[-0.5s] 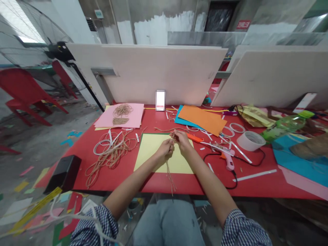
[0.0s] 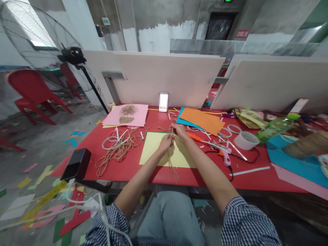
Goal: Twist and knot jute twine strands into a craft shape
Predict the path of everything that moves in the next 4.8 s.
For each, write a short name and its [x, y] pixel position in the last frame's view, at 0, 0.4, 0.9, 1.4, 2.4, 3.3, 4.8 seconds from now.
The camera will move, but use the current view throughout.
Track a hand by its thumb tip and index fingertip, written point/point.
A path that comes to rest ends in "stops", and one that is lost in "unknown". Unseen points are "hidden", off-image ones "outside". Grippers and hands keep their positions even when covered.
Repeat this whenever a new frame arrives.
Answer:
left hand: [175, 131]/[173, 138] [175, 134]/[171, 137] [171, 131]/[168, 134] [169, 131]/[167, 134] [167, 130]/[167, 132] [170, 131]/[168, 133] [146, 122]/[145, 128]
right hand: [170, 123]/[171, 128] [170, 125]/[168, 128] [165, 134]/[168, 138] [169, 133]/[170, 137] [170, 131]/[171, 135] [172, 133]/[172, 136] [170, 132]/[170, 138]

